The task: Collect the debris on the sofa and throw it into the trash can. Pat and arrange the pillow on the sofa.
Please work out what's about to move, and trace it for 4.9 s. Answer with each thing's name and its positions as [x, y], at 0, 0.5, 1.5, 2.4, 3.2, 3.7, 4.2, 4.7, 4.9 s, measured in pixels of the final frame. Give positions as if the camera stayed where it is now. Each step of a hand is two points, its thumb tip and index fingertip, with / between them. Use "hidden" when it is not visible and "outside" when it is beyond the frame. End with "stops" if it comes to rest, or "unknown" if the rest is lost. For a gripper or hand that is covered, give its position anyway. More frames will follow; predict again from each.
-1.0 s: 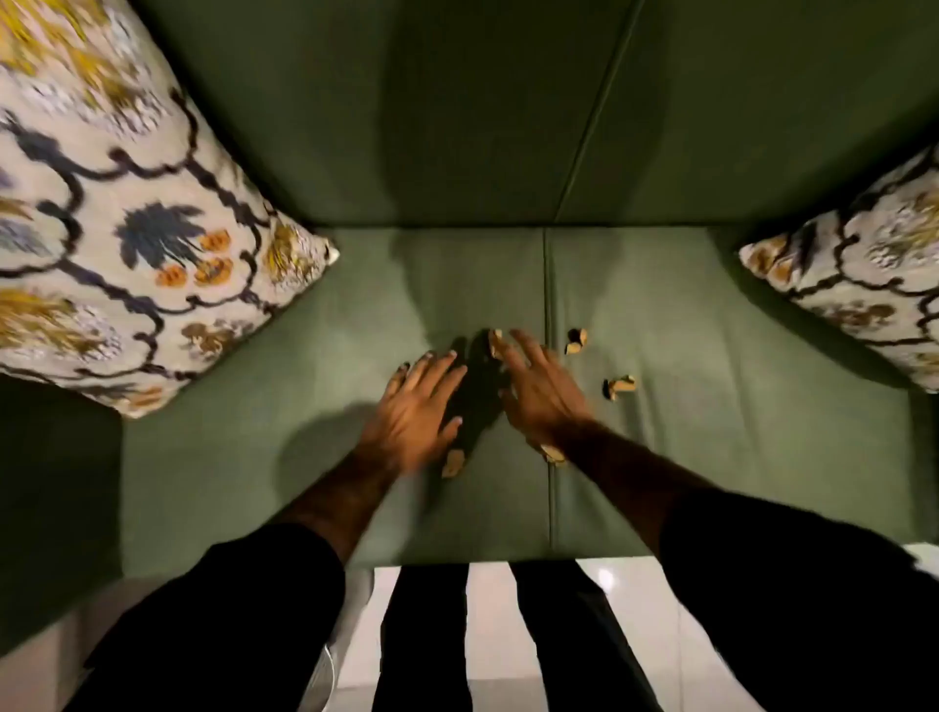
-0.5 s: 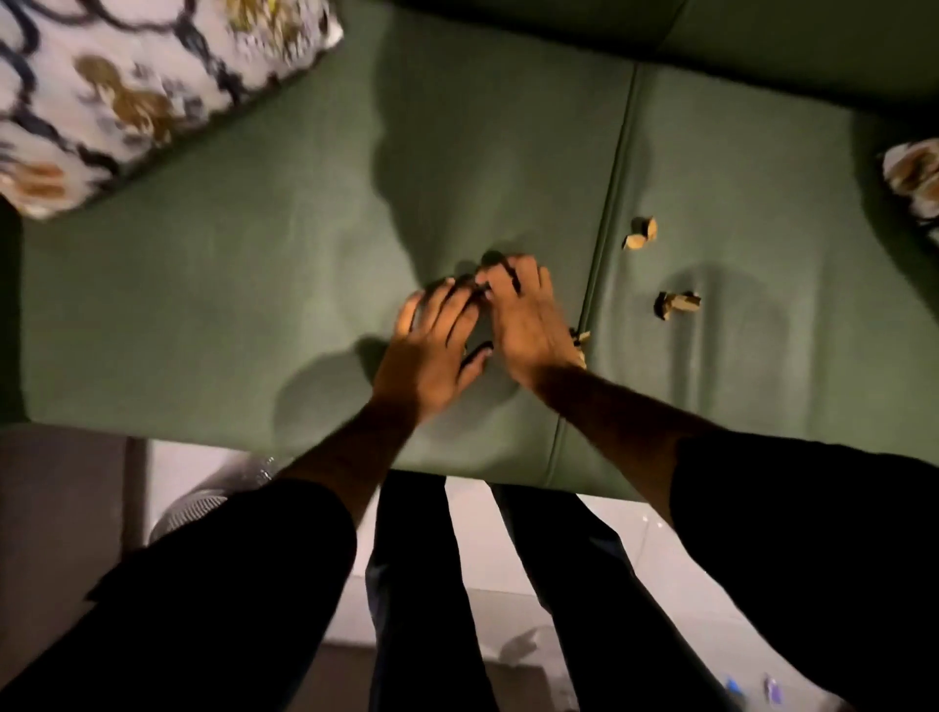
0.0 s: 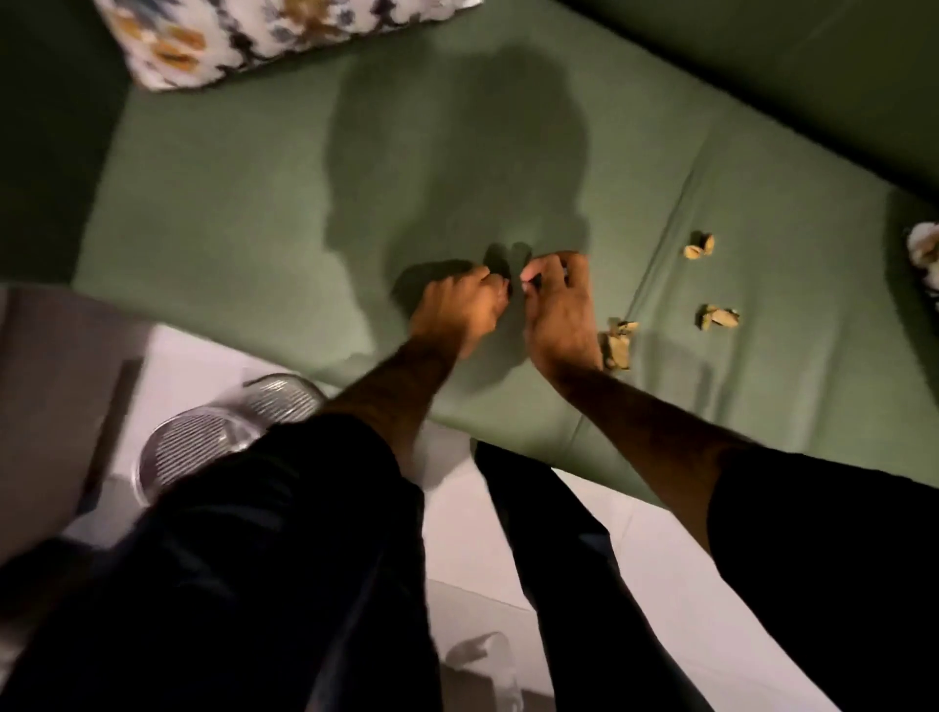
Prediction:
twisted tan debris scrap: [719, 317] [719, 317] [719, 317] outside hidden hidden hidden hidden hidden
left hand: [500, 286]/[483, 294] [429, 363]/[417, 373] [464, 319]/[469, 298] outside outside outside unknown
right hand: [537, 290]/[530, 280] [469, 386]/[460, 354] [527, 345]/[530, 317] outside outside outside outside outside outside

